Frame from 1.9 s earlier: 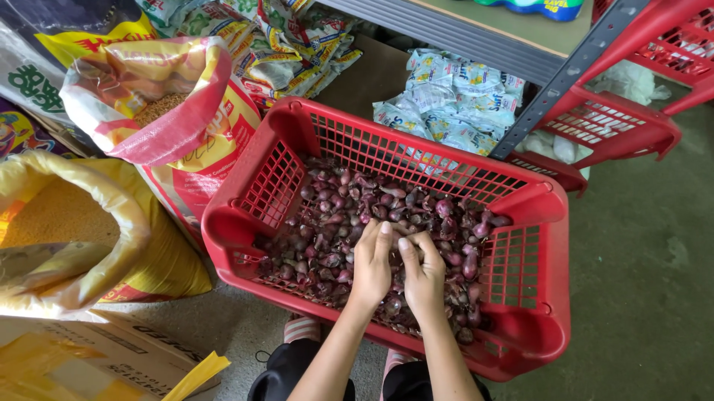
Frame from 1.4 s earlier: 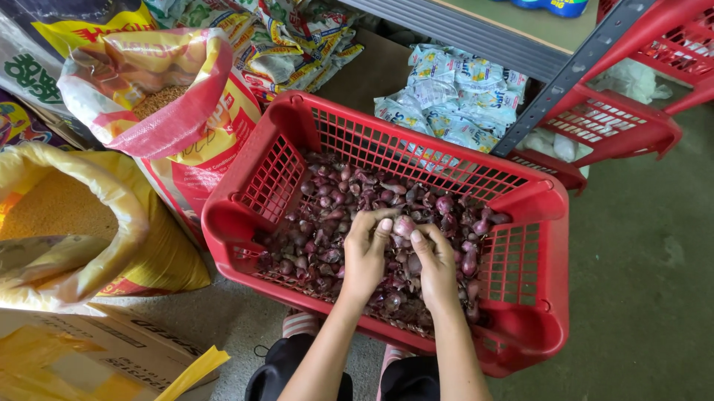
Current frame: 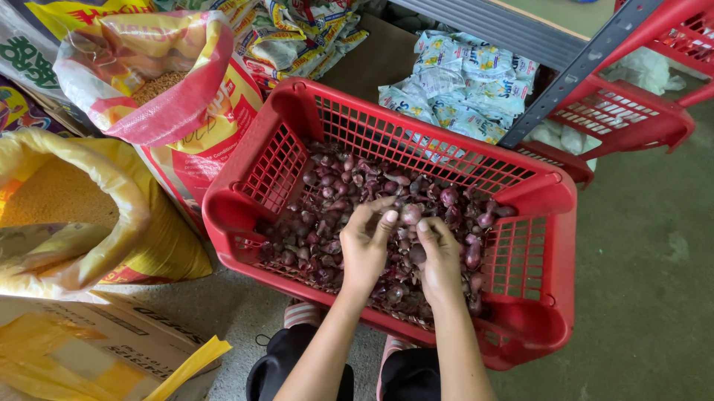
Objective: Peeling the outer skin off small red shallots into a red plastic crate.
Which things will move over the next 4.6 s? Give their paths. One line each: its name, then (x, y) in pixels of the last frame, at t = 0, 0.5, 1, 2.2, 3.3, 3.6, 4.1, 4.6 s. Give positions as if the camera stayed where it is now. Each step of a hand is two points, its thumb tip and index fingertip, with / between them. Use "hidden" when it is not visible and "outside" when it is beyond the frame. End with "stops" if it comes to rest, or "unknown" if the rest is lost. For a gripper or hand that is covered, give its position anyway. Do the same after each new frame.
round pink-purple shallot: (411, 214) (411, 219) (411, 216) (389, 222) (391, 218) (391, 222) (394, 220) (382, 222)
dark purple shallot: (417, 254) (415, 260) (416, 260) (409, 258) (405, 264) (407, 271) stops
left hand: (396, 213)/(395, 204) (374, 209)/(384, 215) (385, 207)/(400, 202) (354, 208)/(377, 200) (397, 225)/(393, 195) (388, 221)/(399, 211) (368, 210)/(381, 205) (405, 234)/(392, 215)
right hand: (422, 221)/(416, 229) (424, 220)/(414, 234) (427, 218)/(418, 238) (413, 220)/(407, 221) (409, 225)/(406, 237) (406, 230)/(403, 243) (410, 229)/(407, 239) (408, 230)/(396, 238)

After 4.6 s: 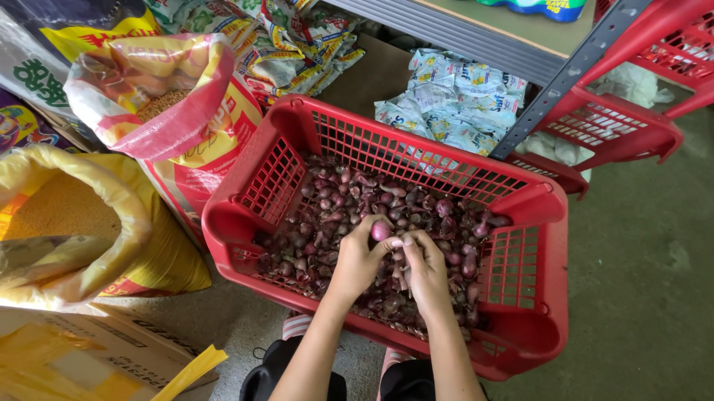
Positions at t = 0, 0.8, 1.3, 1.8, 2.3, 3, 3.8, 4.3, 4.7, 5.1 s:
round pink-purple shallot: (380, 231) (387, 236) (380, 243) (380, 244) (386, 247) (399, 240) (395, 240) (388, 240) (359, 231) (334, 222)
left hand: (403, 242)/(391, 224) (395, 241)/(397, 240) (398, 253)/(392, 216) (389, 247)/(383, 210) (397, 260)/(395, 219) (390, 251)/(395, 257) (396, 232)/(405, 233) (391, 220)/(392, 244) (348, 203)/(364, 220) (344, 219)/(339, 211)
right hand: (406, 238)/(394, 246) (404, 240)/(400, 258) (398, 243)/(393, 263) (397, 242)/(388, 266) (401, 245)/(396, 269) (421, 236)/(416, 258) (402, 241)/(398, 261) (396, 244)/(396, 269) (422, 243)/(415, 253) (436, 229)/(420, 227)

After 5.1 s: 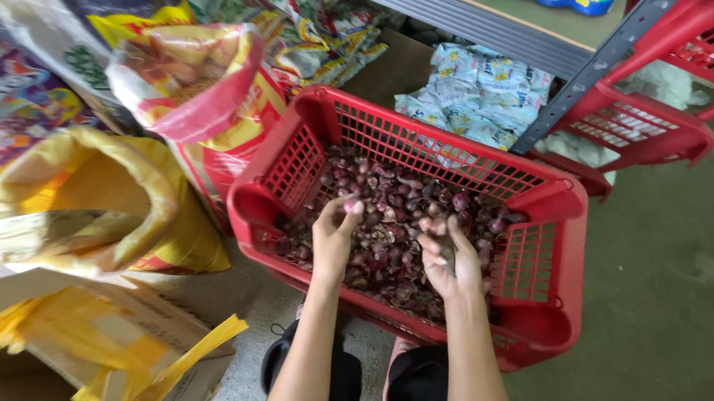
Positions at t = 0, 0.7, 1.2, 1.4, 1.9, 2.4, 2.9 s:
round pink-purple shallot: (351, 207) outside hidden hidden hidden hidden hidden
small bright pink shallot: hidden hidden hidden hidden (466, 265) (458, 282) (468, 281)
left hand: (362, 205)/(357, 197) outside (141, 367)/(115, 345) (344, 304)/(343, 280) (472, 264)/(455, 268) (462, 283)/(455, 294) (452, 268)/(447, 284)
right hand: (452, 218)/(436, 215) (443, 209)/(427, 215) (436, 216)/(421, 210) (455, 225)/(436, 221) (481, 252)/(457, 259) (458, 267)/(457, 293) (473, 263)/(467, 287)

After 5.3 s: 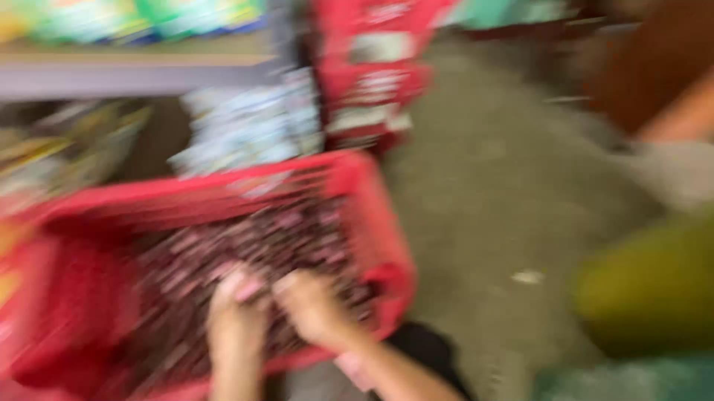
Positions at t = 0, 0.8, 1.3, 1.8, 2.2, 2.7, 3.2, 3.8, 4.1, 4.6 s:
small bright pink shallot: (248, 288) (270, 285) (268, 293) (239, 293) (251, 292) (269, 290) (271, 288) (266, 290) (265, 291) (108, 334)
left hand: (253, 292)/(257, 284) (273, 280)/(276, 272) (254, 277)/(259, 271) (220, 280)/(226, 268) (237, 277)/(242, 263) (256, 279)/(262, 270) (254, 279)/(272, 279) (243, 278)/(262, 281) (256, 279)/(273, 286) (80, 337)/(102, 335)
right hand: (283, 295)/(281, 292) (281, 281)/(278, 298) (276, 291)/(262, 285) (278, 292)/(268, 284) (281, 280)/(280, 293) (259, 303)/(267, 294) (265, 301)/(282, 300) (274, 287)/(272, 307) (270, 286)/(276, 311) (291, 272)/(286, 271)

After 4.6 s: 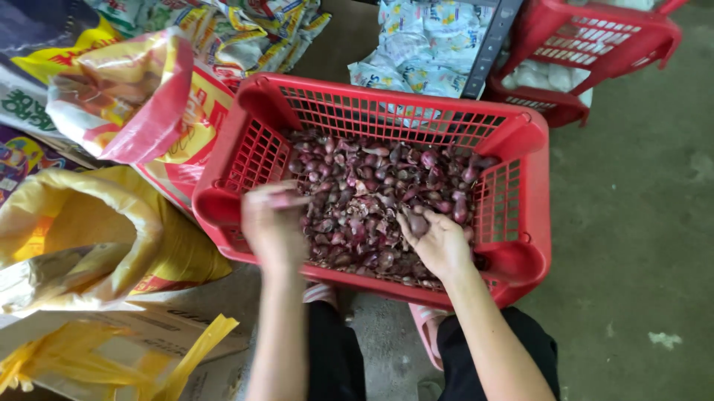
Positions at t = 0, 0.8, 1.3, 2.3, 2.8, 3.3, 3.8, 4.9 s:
dark purple shallot: (417, 224) (426, 212) (422, 227) (410, 224) (427, 231) (430, 230) (425, 223) (425, 244)
left hand: (263, 194)/(278, 199) (187, 314)/(196, 302) (422, 214)/(430, 207) (407, 207)/(412, 204) (432, 226)/(436, 208) (442, 246)/(443, 214) (437, 241)/(432, 212) (433, 245)/(443, 237)
right hand: (426, 214)/(422, 211) (433, 208)/(421, 200) (434, 212)/(425, 209) (418, 214)/(412, 240) (439, 210)/(430, 229) (438, 214)/(431, 229) (439, 216)/(428, 227) (428, 240)/(417, 235)

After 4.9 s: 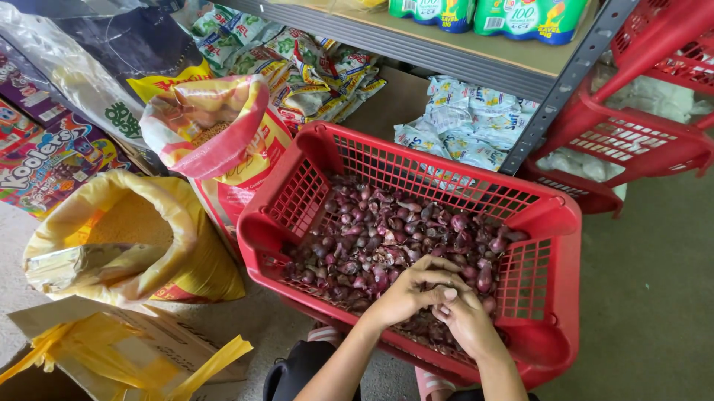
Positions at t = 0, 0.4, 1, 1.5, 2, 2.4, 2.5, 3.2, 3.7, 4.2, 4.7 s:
dark purple shallot: (444, 292) (442, 283) (439, 271) (444, 278) (445, 280) (446, 282) (447, 282) (446, 277) (457, 280) (455, 275) (454, 272)
left hand: (454, 292)/(464, 286) (443, 278)/(453, 279) (440, 268)/(452, 263) (456, 295)/(441, 270) (453, 296)/(438, 274) (454, 296)/(439, 278) (455, 296)/(439, 277) (451, 292)/(438, 273) (453, 294)/(446, 274) (457, 289)/(452, 266) (453, 276)/(453, 264)
right hand: (447, 289)/(436, 283) (436, 287)/(429, 282) (434, 279)/(424, 284) (459, 278)/(455, 270) (457, 279)/(455, 274) (464, 284)/(460, 277) (466, 284)/(462, 276) (458, 279)/(458, 275) (470, 289)/(473, 284) (471, 285)/(470, 277) (467, 272)/(467, 266)

